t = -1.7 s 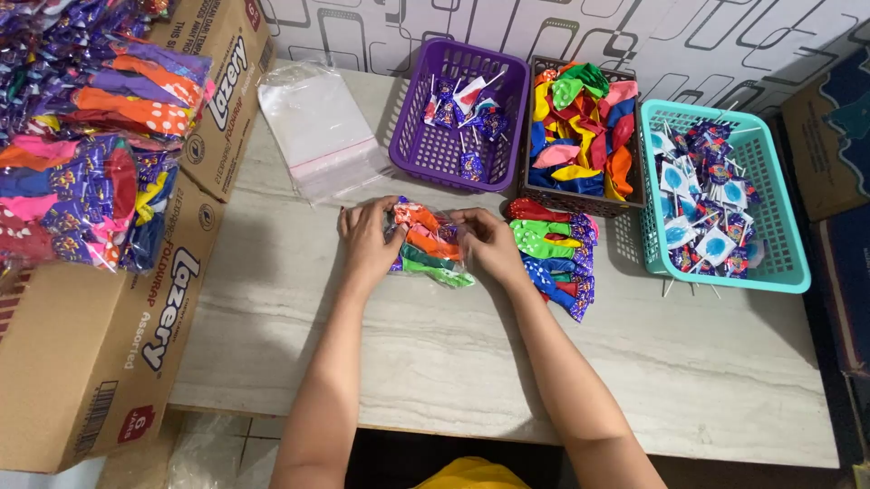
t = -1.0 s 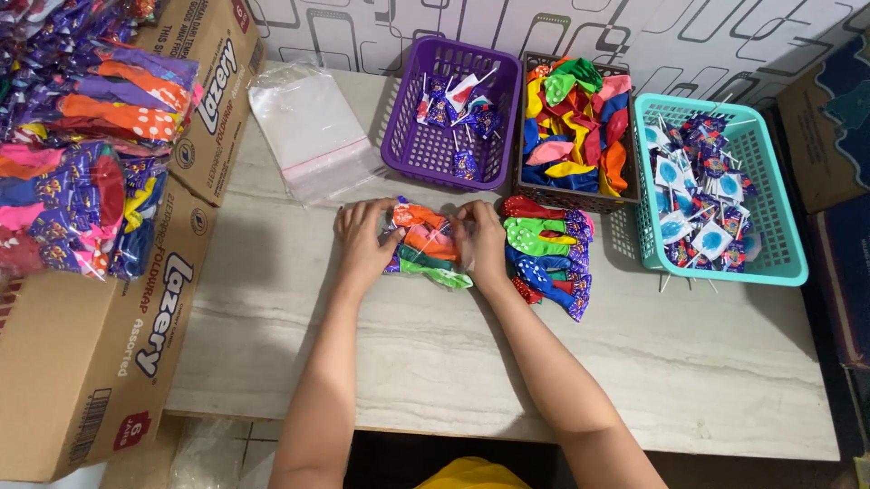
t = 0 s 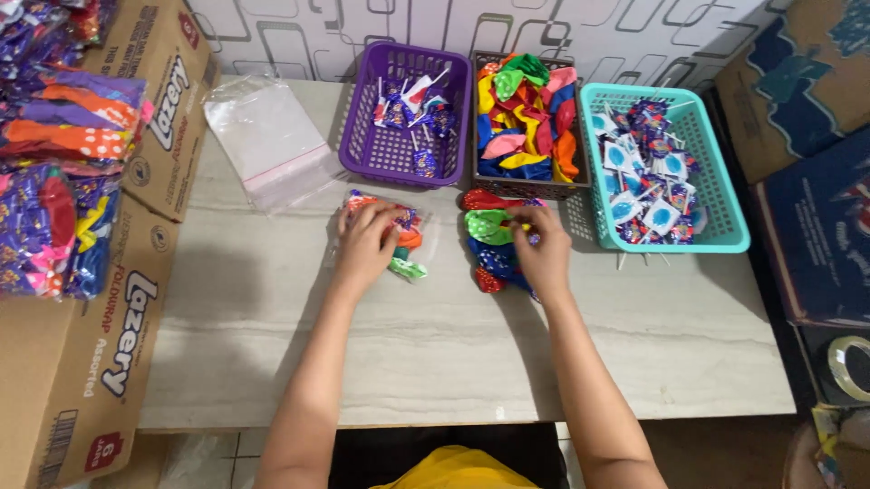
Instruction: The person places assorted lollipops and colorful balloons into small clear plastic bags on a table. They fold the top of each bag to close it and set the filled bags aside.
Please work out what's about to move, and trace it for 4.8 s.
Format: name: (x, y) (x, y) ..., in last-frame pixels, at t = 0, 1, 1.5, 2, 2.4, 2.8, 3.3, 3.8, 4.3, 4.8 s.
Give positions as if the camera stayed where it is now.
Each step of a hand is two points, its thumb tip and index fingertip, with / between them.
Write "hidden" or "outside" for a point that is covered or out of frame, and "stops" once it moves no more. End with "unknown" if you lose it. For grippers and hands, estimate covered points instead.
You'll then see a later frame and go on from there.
light green dotted balloon with lollipop: (492, 234) (513, 239) (500, 230) (473, 252) (453, 247) (454, 246) (410, 239) (417, 227) (387, 237) (390, 220)
left hand: (398, 230)/(403, 214) (475, 238)/(477, 232) (451, 230)/(456, 221) (349, 219)/(351, 214) (350, 226)/(350, 208) (352, 222)/(349, 206) (347, 218)/(347, 201) (344, 219)/(344, 200) stops
right hand: (516, 226)/(511, 213) (544, 246)/(554, 228) (535, 238)/(533, 238) (503, 250)/(504, 241) (481, 248)/(478, 236) (484, 251)/(480, 238) (439, 250)/(439, 234) (455, 232)/(453, 223) (417, 242)/(427, 234) (423, 232)/(433, 230)

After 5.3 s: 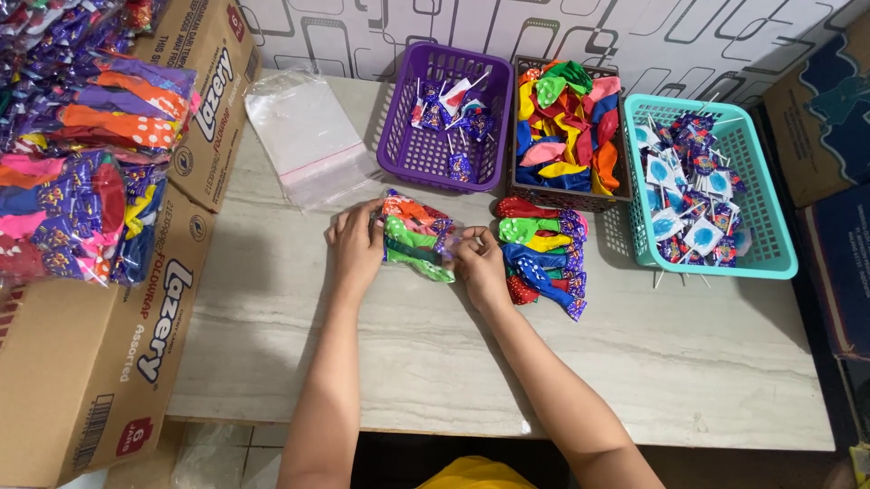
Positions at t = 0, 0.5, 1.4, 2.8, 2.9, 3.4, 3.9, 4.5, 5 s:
light green dotted balloon with lollipop: (415, 236) (408, 224) stops
left hand: (381, 224)/(383, 202) (381, 222)/(380, 201) (381, 230)/(396, 210) (384, 231)/(384, 197) (386, 231)/(394, 210) (397, 230)/(402, 211) (504, 230)/(507, 223) (517, 226)/(520, 222) (453, 224)/(462, 214)
right hand: (454, 247)/(464, 237) (431, 236)/(446, 228) (444, 232)/(441, 224) (438, 228)/(435, 221) (438, 229)/(433, 222) (481, 239)/(472, 229) (594, 235)/(596, 228) (597, 239)/(594, 241) (579, 245)/(580, 225)

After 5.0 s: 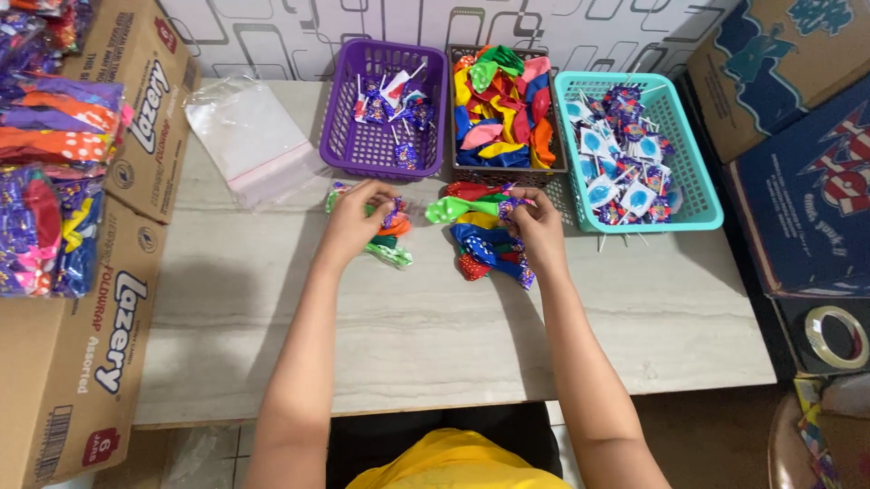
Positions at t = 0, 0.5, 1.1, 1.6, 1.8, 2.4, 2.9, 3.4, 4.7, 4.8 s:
light green dotted balloon with lollipop: (464, 209) (420, 227) (388, 224) (372, 223) (378, 216) (367, 224) (365, 227) (366, 226) (354, 227) (354, 227)
left hand: (391, 206)/(397, 196) (322, 220)/(325, 211) (325, 223)/(324, 204) (316, 219)/(321, 203) (313, 217)/(320, 199) (307, 217)/(314, 200) (315, 218)/(317, 202) (334, 225)/(340, 212) (458, 226)/(452, 202) (452, 219)/(455, 206)
right hand: (513, 215)/(513, 196) (446, 231)/(444, 213) (413, 229)/(417, 217) (402, 220)/(401, 209) (409, 222)/(409, 210) (388, 222)/(391, 208) (381, 227)/(389, 217) (390, 224)/(400, 217) (534, 219)/(533, 213) (534, 216)/(532, 208)

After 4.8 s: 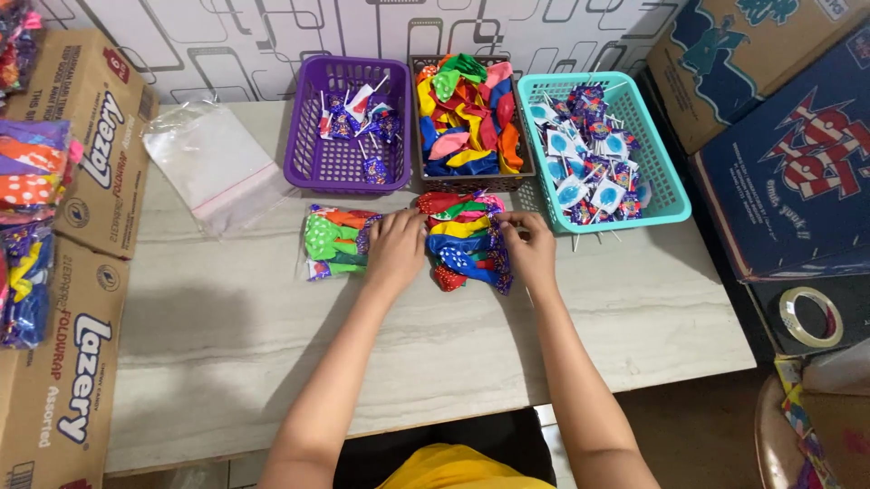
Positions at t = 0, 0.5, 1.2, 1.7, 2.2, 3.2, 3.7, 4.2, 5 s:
red balloon with lollipop: (446, 202) (451, 201) (451, 210) (426, 213) (398, 227) (372, 233) (373, 227) stops
left hand: (424, 232)/(426, 218) (426, 215)/(433, 203) (420, 226)/(425, 222) (402, 233)/(401, 212) (379, 233)/(374, 218) (349, 231)/(351, 227) (366, 234)/(367, 229) (363, 234)/(367, 230) (373, 242)/(373, 235)
right hand: (504, 223)/(502, 215) (477, 208)/(473, 189) (479, 201)/(479, 199) (466, 206)/(470, 191) (432, 219)/(436, 201) (387, 247)/(388, 234) (377, 247)/(383, 241) (378, 243)/(370, 221) (385, 237)/(387, 227)

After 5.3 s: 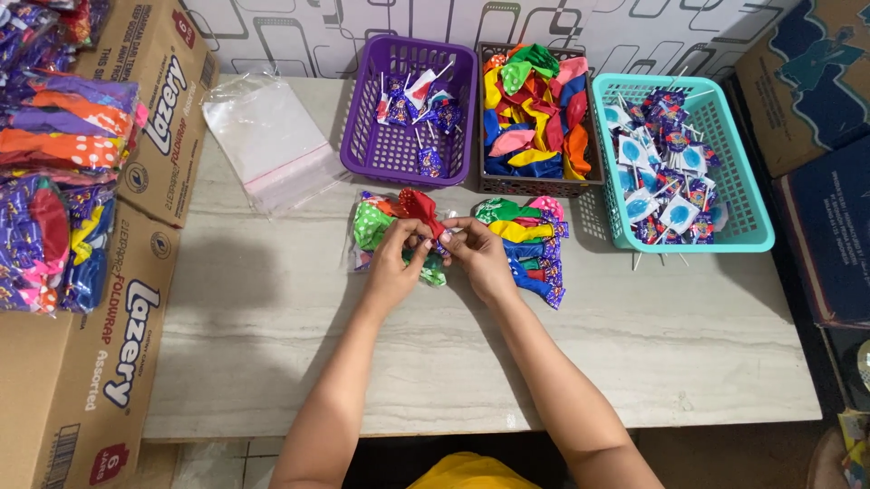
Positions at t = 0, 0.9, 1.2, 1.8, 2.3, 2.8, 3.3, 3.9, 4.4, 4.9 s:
red balloon with lollipop: (426, 216) (415, 222) (419, 215) (431, 210) (432, 213) (440, 222) (429, 223) (416, 227) (412, 234) (496, 206)
left hand: (429, 240)/(426, 232) (423, 236)/(419, 234) (430, 238)/(431, 232) (446, 255)/(433, 219) (442, 253)/(431, 230) (443, 260)/(433, 234) (441, 259)/(426, 246) (386, 221)/(368, 189) (391, 222)/(389, 205) (349, 212)/(349, 205)
right hand: (442, 236)/(444, 224) (437, 247)/(440, 227) (439, 244)/(437, 222) (444, 235)/(448, 225) (446, 230)/(445, 229) (447, 244)/(448, 243) (446, 243)/(445, 246) (444, 249)/(438, 236) (445, 250)/(446, 235) (523, 215)/(530, 204)

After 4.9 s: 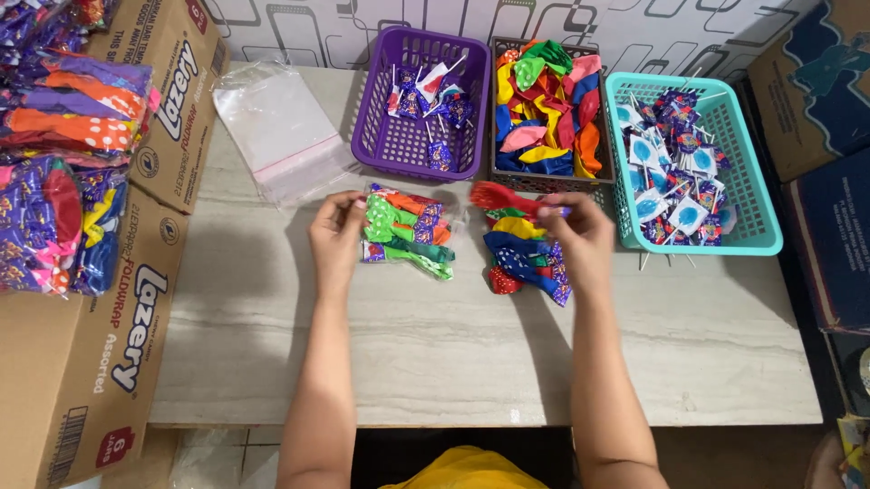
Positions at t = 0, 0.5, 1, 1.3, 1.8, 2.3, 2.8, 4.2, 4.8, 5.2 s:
red balloon with lollipop: (510, 201) (466, 253) (440, 246) (421, 232) (412, 237) (397, 238) (392, 233) hidden (382, 238) (382, 238)
left hand: (361, 203)/(361, 196) (353, 214)/(347, 204) (362, 221)/(360, 209) (360, 221)/(361, 209) (360, 221)/(362, 208) (352, 219)/(361, 205) (354, 223)/(362, 209) (426, 231)/(424, 202) (443, 230)/(444, 213) (514, 233)/(511, 222)
right hand: (537, 211)/(544, 200) (489, 259)/(484, 244) (466, 260)/(465, 246) (448, 241)/(449, 229) (448, 228)/(438, 223) (423, 234)/(419, 231) (422, 235)/(415, 224) (485, 219)/(479, 212) (590, 237)/(589, 227) (575, 232)/(578, 218)

